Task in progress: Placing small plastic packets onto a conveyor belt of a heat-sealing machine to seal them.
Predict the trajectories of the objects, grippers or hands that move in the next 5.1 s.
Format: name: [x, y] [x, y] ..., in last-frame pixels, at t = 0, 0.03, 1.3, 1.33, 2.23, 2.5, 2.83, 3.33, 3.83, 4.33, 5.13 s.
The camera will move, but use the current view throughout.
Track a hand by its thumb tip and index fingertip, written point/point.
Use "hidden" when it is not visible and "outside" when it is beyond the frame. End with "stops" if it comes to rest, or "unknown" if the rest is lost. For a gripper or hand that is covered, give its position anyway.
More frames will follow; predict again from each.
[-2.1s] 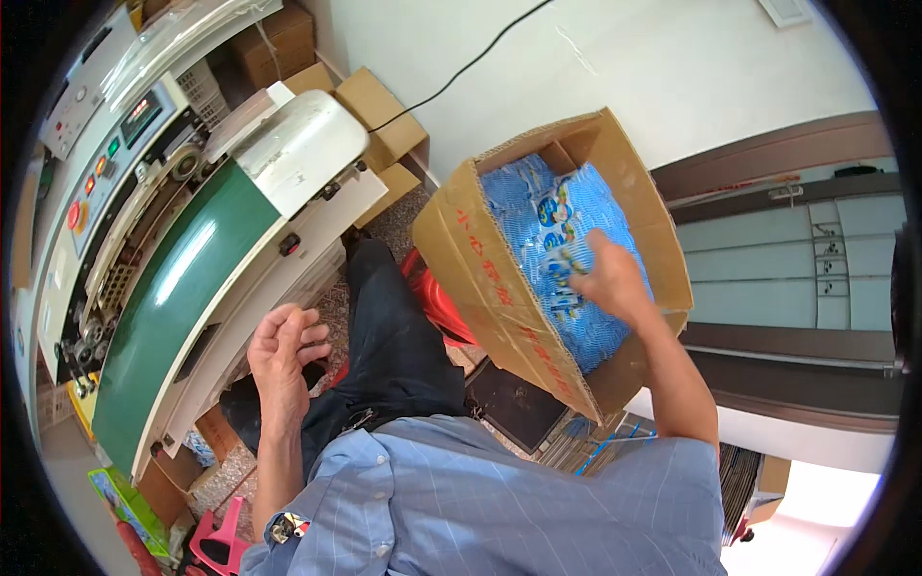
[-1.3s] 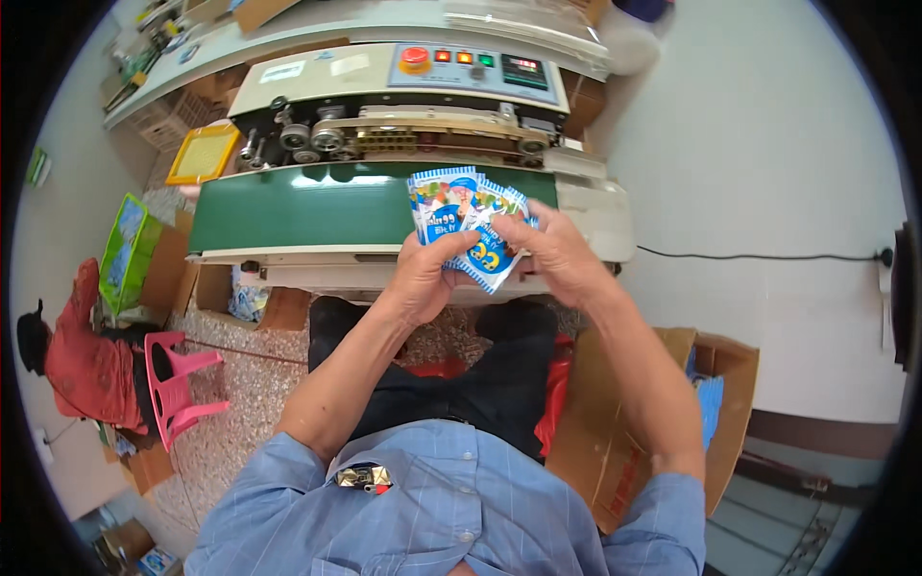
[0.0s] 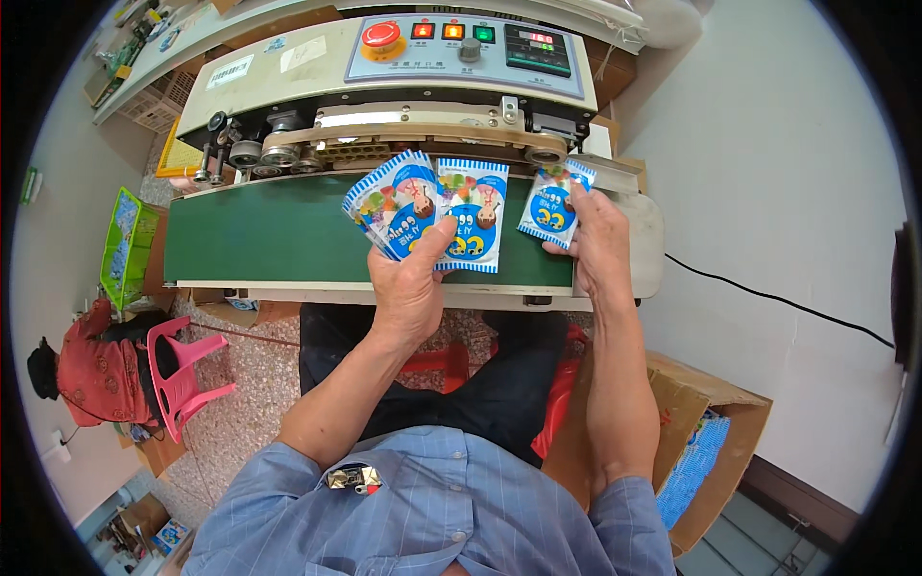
bunch of blue candy packets: [403, 206] [403, 205] [419, 221] [421, 222] [432, 215] [459, 232] [450, 229] [425, 219] [456, 225] [441, 220] [455, 226]
blue candy packet: [555, 202] [550, 198] [206, 218] [206, 218] hidden hidden hidden hidden hidden hidden hidden
blue candy packet: [471, 216] [470, 216] [420, 165] [420, 165] [420, 165] [420, 165] hidden hidden hidden hidden hidden
blue candy packet: hidden hidden [463, 228] [470, 229] [482, 169] [482, 169] [482, 169] [482, 169] hidden hidden hidden
blue candy packet: hidden hidden hidden hidden [473, 227] [496, 251] [518, 247] [581, 213] [438, 179] [438, 179] hidden
blue candy packet: hidden hidden hidden hidden hidden hidden hidden [473, 222] [509, 225] [534, 195] [273, 197]
blue candy packet: hidden hidden hidden hidden hidden hidden hidden hidden hidden [479, 231] [536, 194]
left hand: [451, 222]/[430, 192] [452, 223]/[430, 192] [459, 239]/[459, 215] [463, 242]/[461, 217] [480, 236]/[472, 212] [501, 258]/[493, 229] [492, 258]/[486, 237] [470, 234]/[465, 219] [499, 242]/[494, 222] [476, 232]/[479, 224] [486, 238]/[491, 235]
right hand: [579, 182]/[562, 195] [572, 179]/[556, 193] [530, 210]/[519, 210] [528, 222]/[513, 221] [547, 187]/[538, 192] [526, 253]/[517, 250] [542, 250]/[535, 250] [593, 211]/[585, 212] [521, 231]/[505, 223] [542, 183]/[531, 189] [539, 178]/[526, 185]

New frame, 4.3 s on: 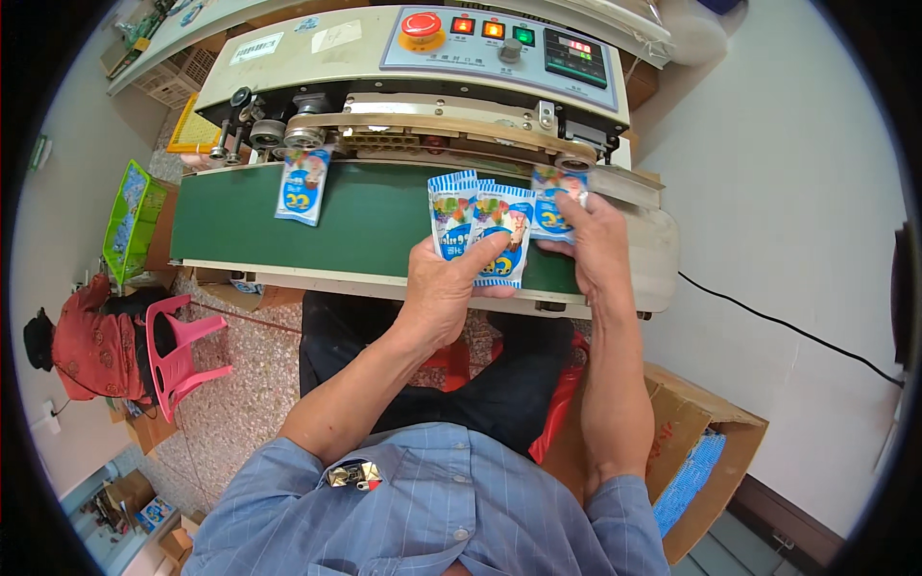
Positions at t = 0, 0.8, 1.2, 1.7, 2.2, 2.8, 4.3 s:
blue candy packet: [558, 202] [293, 181] [293, 181] hidden hidden hidden hidden
blue candy packet: [501, 233] [559, 201] [415, 186] [415, 186] [415, 186] hidden hidden
blue candy packet: hidden [512, 246] [587, 239] [500, 189] [500, 189] [500, 189] hidden
blue candy packet: hidden hidden [512, 244] [511, 252] [577, 203] [410, 207] hidden
left hand: [499, 234]/[501, 227] [509, 240]/[512, 238] [527, 253]/[539, 255] [530, 271]/[540, 270] [537, 311]/[544, 319] [529, 366]/[537, 366] [515, 390]/[520, 389]
right hand: [565, 191]/[553, 195] [563, 185]/[548, 191] [591, 233]/[578, 223] [561, 192]/[539, 205] [574, 192]/[566, 191] [690, 360]/[687, 362] [684, 436]/[706, 446]

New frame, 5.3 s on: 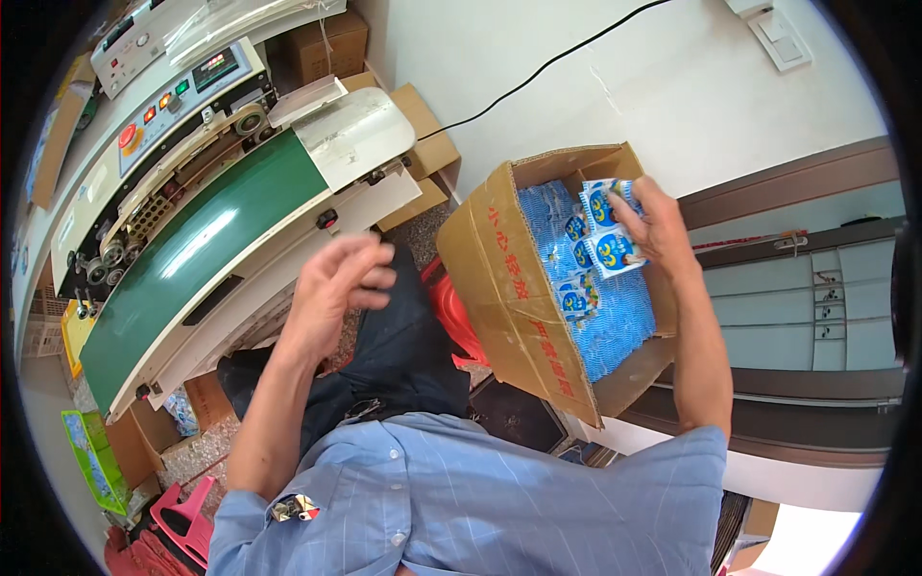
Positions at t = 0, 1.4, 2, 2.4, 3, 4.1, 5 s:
bunch of blue candy packets: [611, 228] [191, 283] [197, 262] [197, 247] [203, 238] stops
blue candy packet: hidden [216, 271] [277, 163] [276, 144] [154, 238] [154, 238] hidden
blue candy packet: hidden hidden [214, 249] [216, 233] [234, 202] [163, 217] [163, 217]
blue candy packet: hidden hidden hidden hidden hidden [224, 208] [252, 177]
left hand: [371, 252]/[378, 241] [213, 290]/[193, 269] [220, 264]/[201, 250] [219, 250]/[200, 237] [229, 233]/[213, 221] stops
right hand: [614, 198]/[632, 201] [227, 264]/[231, 254] [301, 152]/[303, 151] [288, 135]/[290, 141] [261, 189]/[265, 191] [243, 200]/[248, 195] [275, 175]/[279, 178]

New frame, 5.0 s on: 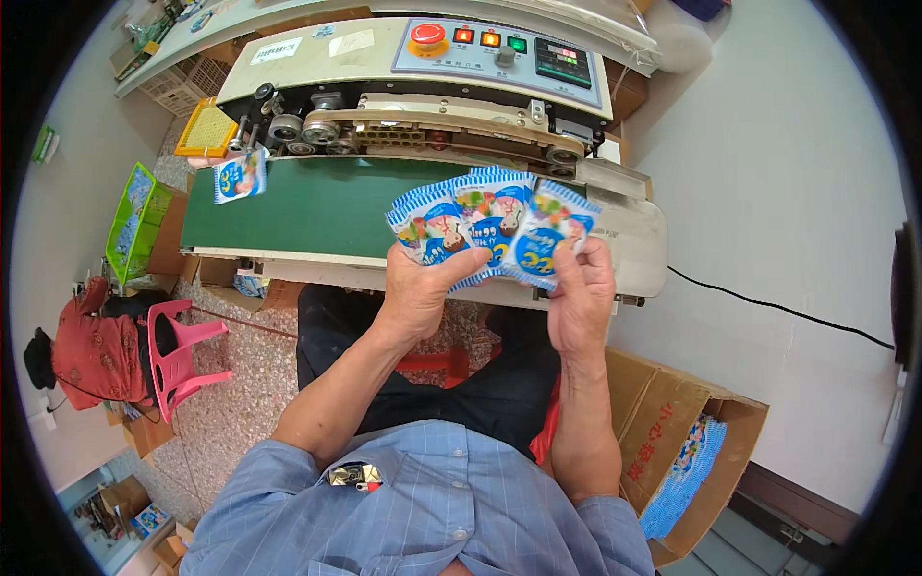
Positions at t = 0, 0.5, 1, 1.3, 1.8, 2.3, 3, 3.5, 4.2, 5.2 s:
bunch of blue candy packets: [458, 225] [461, 224] [476, 234] [473, 234] [473, 236] [457, 236] [433, 227] [428, 226] [453, 244] [436, 237]
blue candy packet: [552, 233] [574, 196] [424, 173] [424, 173] [424, 173] [424, 173] hidden hidden hidden hidden
blue candy packet: hidden [494, 222] [510, 235] [517, 240] [520, 243] [523, 247] [590, 203] [464, 159] [464, 159] hidden
blue candy packet: hidden hidden hidden hidden [561, 234] [572, 255] [629, 213] [592, 202] [416, 175] [416, 175]
blue candy packet: hidden hidden hidden hidden hidden hidden [474, 222] [467, 221] [517, 238] [512, 181]
left hand: [486, 255]/[475, 221] [483, 250]/[471, 217] [493, 260]/[486, 225] [489, 261]/[479, 227] [498, 262]/[487, 231] [487, 257]/[475, 228] [452, 246]/[441, 217] [447, 245]/[436, 215] [487, 264]/[478, 236] [472, 254]/[464, 223]
right hand: [565, 245]/[564, 248] [583, 192]/[578, 198] [543, 244]/[541, 243] [557, 252]/[548, 251] [534, 250]/[528, 225] [530, 261]/[525, 234] [600, 205]/[600, 199] [574, 200]/[572, 195] [506, 251]/[498, 237] [566, 184]/[562, 188]

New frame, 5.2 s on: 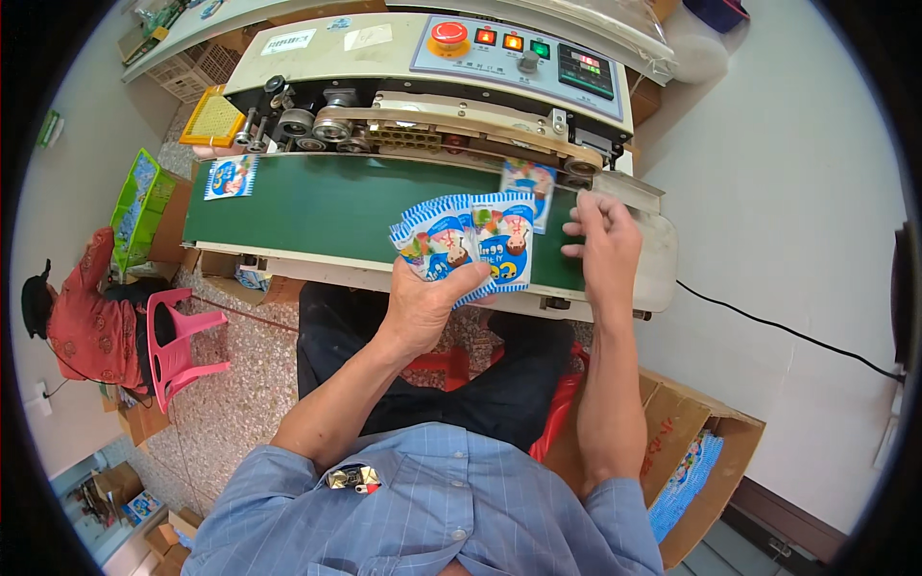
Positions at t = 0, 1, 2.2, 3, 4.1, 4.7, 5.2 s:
bunch of blue candy packets: [449, 245] [444, 239] [464, 241] [464, 239] [506, 239] [477, 225] hidden
blue candy packet: [503, 240] [517, 179] [517, 179] hidden hidden hidden hidden
blue candy packet: hidden [505, 243] [486, 176] [486, 176] hidden hidden hidden
blue candy packet: hidden hidden [531, 252] [522, 185] [522, 185] hidden hidden
blue candy packet: hidden hidden hidden [505, 257] [459, 186] stops
blue candy packet: hidden hidden hidden hidden [551, 255] [523, 179] [523, 179]
blue candy packet: hidden hidden hidden hidden hidden [522, 239] [584, 208]
left hand: [486, 264]/[479, 231] [490, 253]/[476, 220] [509, 254]/[502, 232] [508, 258]/[505, 235] [530, 259]/[530, 244] [517, 242]/[510, 225] [518, 250]/[523, 243]
right hand: [582, 195]/[577, 199] [586, 203]/[577, 203] [545, 246]/[528, 241] [575, 203]/[559, 207] [555, 249]/[538, 238] [579, 203]/[556, 208] [585, 199]/[576, 199]

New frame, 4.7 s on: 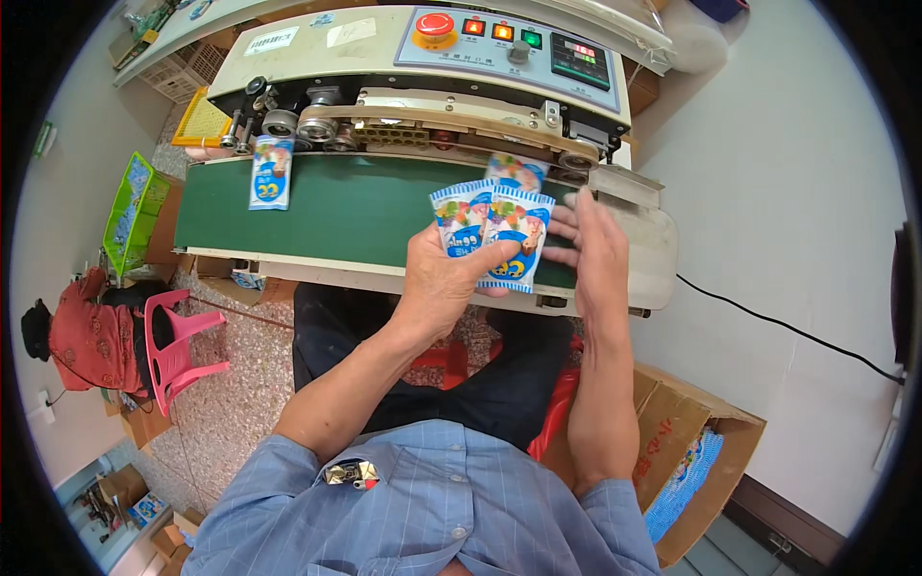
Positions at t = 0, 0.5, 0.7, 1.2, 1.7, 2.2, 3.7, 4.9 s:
blue candy packet: [516, 238] [581, 204] [521, 181] [521, 181] [521, 181] hidden hidden hidden
blue candy packet: hidden [496, 235] [497, 243] [593, 208] [445, 188] [445, 188] hidden hidden
bunch of blue candy packets: hidden hidden hidden hidden hidden [704, 456] [694, 434] [663, 478]
left hand: [510, 241]/[503, 222] [511, 249]/[517, 241] [511, 262]/[518, 253] [531, 314]/[539, 312] [508, 364]/[516, 360] [472, 365]/[482, 364] [478, 372]/[486, 370] [619, 517]/[669, 460]
right hand: [575, 199]/[552, 204] [582, 194]/[573, 194] [558, 187]/[542, 191] [591, 194]/[582, 195] [617, 195]/[613, 204] [700, 456]/[713, 459] [691, 433]/[708, 430] [663, 488]/[696, 449]

